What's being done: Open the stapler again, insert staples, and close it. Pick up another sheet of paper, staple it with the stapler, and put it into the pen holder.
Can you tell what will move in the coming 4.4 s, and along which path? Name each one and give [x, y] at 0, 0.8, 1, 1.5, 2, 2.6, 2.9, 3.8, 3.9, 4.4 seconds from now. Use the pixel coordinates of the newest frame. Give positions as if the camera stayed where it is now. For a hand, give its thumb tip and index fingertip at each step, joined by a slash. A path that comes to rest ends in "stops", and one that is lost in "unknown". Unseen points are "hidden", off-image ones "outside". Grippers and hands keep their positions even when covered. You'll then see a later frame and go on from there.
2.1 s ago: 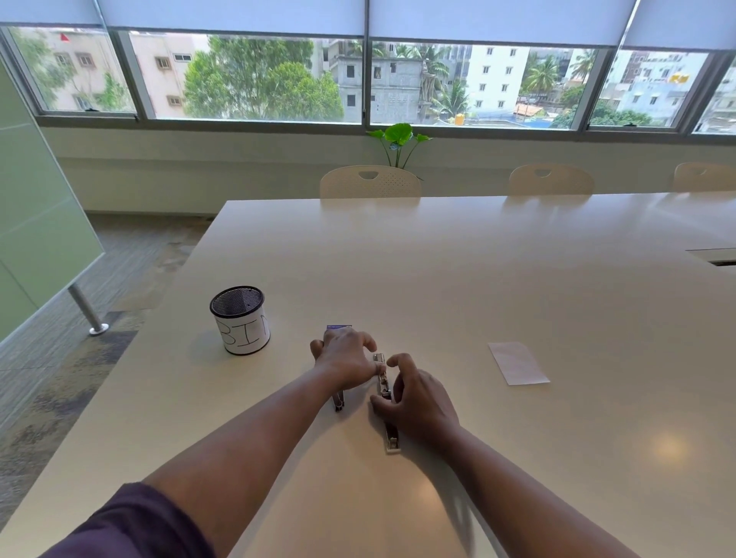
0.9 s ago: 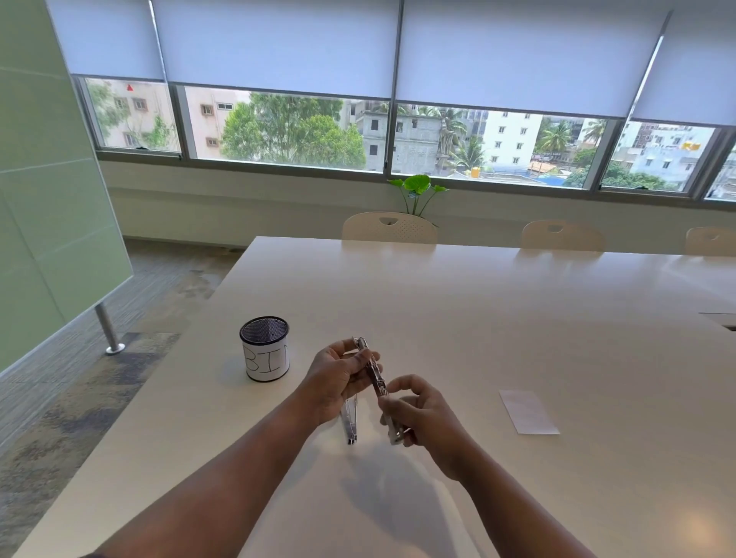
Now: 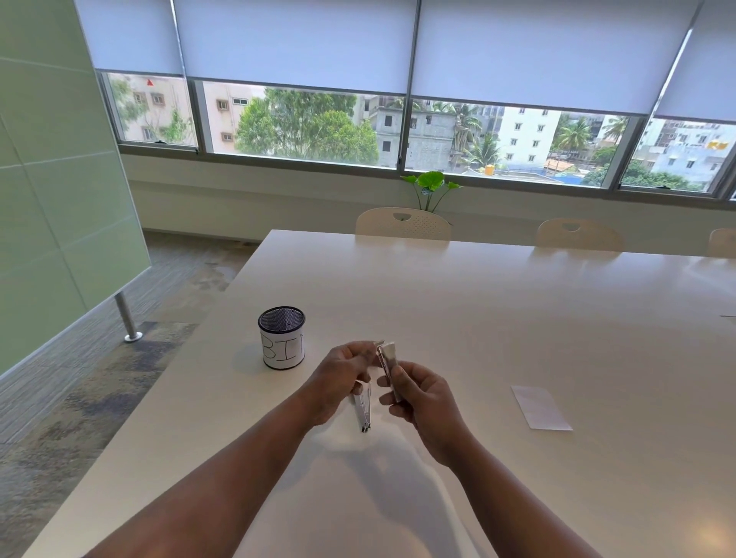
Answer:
small metal stapler: [390, 370] [370, 392] [375, 394] [402, 389] [444, 391] [566, 420] [563, 426] [546, 408] [524, 394] [436, 367]
small white sheet of paper: [541, 407] [541, 407] [541, 407] [541, 407] [541, 407] [541, 407] [541, 400] [503, 398] [478, 385] [398, 363]
left hand: [374, 341]/[386, 350] [364, 337]/[366, 376] [365, 337]/[372, 374] [348, 373]/[356, 385] [385, 388]/[388, 380] [524, 437]/[510, 395] [544, 435]/[529, 399] [478, 375]/[485, 385] [458, 363]/[465, 373] [385, 359]/[387, 358]
right hand: [393, 367]/[382, 368] [358, 399]/[366, 415] [362, 401]/[371, 409] [395, 400]/[400, 397] [443, 406]/[452, 405] [568, 432]/[571, 430] [559, 437]/[567, 436] [524, 403]/[518, 403] [505, 384]/[492, 385] [412, 372]/[412, 369]

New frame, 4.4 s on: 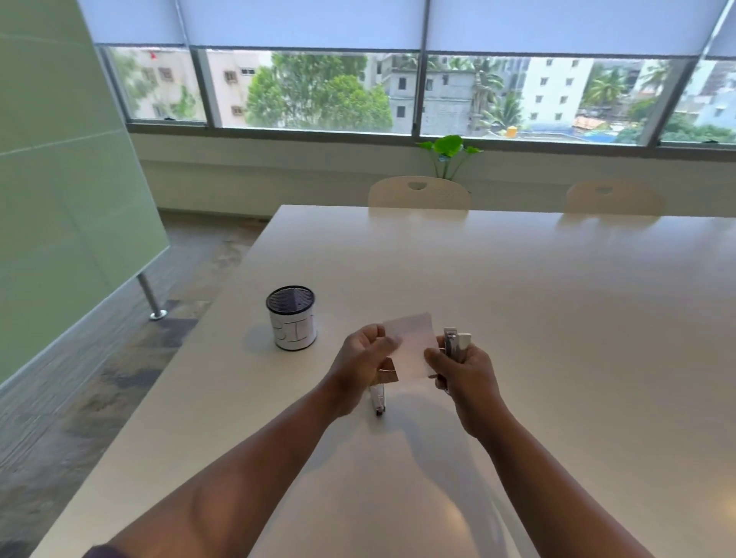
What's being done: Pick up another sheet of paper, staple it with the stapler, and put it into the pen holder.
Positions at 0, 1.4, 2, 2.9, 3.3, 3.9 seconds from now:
small metal stapler: [453, 349] [427, 347] [440, 340] [441, 344] stops
small white sheet of paper: [412, 345] [398, 370] [402, 355] [401, 358] [401, 364] [404, 366]
left hand: [398, 341]/[400, 340] [393, 350]/[391, 321] [395, 342]/[393, 334] stops
right hand: [427, 354]/[427, 350] [403, 353]/[396, 348] [411, 333]/[406, 341] [410, 338]/[410, 345] [409, 340]/[406, 346] [409, 342]/[403, 345]

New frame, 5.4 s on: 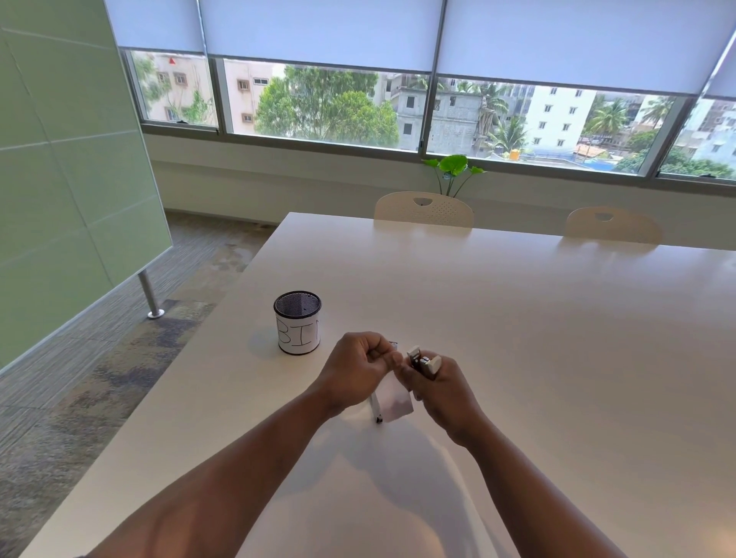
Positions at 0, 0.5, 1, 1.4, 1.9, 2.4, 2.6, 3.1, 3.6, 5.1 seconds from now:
small metal stapler: [423, 365] [425, 364] [433, 370] [432, 362] [452, 355] [406, 385] [405, 380] [402, 384] [405, 391] [415, 402]
small white sheet of paper: [393, 395] [391, 377] [388, 373] [389, 355] [394, 344] [394, 335] [399, 341] [399, 345] [402, 351] [383, 335]
left hand: [399, 356]/[394, 364] [391, 336]/[389, 347] [382, 330]/[380, 343] [380, 322]/[381, 334] [377, 344]/[374, 321] [381, 350]/[378, 320] [386, 358]/[385, 328] [387, 362]/[386, 332] [389, 368]/[390, 337] [370, 352]/[369, 323]
right hand: [397, 361]/[404, 378] [402, 362]/[406, 381] [406, 374]/[419, 393] [406, 361]/[410, 375] [426, 337]/[429, 351] [394, 358]/[395, 359] [396, 353]/[390, 352] [396, 350]/[388, 350] [399, 354]/[391, 353] [415, 367]/[426, 370]

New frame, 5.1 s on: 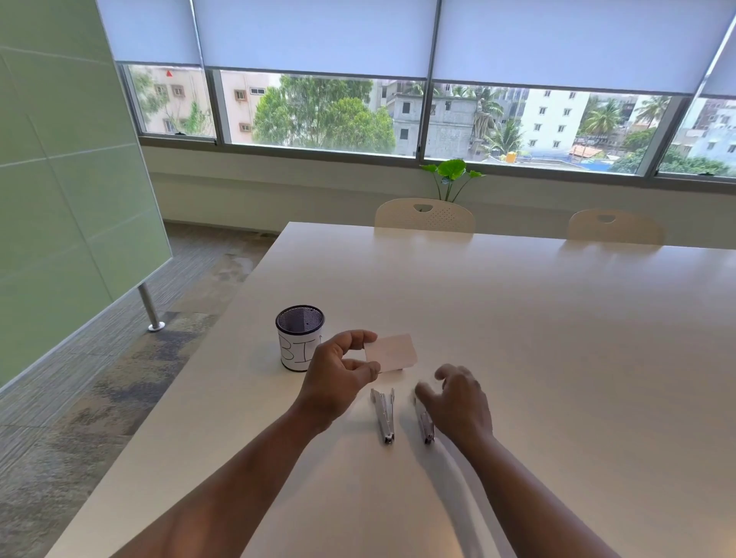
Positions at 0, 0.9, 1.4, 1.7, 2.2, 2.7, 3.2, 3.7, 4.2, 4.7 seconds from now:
small white sheet of paper: [390, 352] [389, 352] [391, 355] [389, 355] [383, 359] [376, 367] [376, 366] [382, 367] [378, 370] [377, 363]
left hand: [377, 369]/[375, 340] [376, 351]/[385, 345] [376, 360]/[381, 354] [375, 362]/[380, 357] [378, 362]/[377, 354] [379, 358]/[374, 357] [381, 359]/[379, 355] [383, 372]/[379, 357] [375, 362]/[379, 361] [364, 381]/[373, 355]
right hand: [423, 383]/[434, 385] [412, 348]/[407, 350] [411, 351]/[404, 344] [410, 350]/[403, 347] [403, 355]/[398, 351] [396, 362]/[393, 352] stops

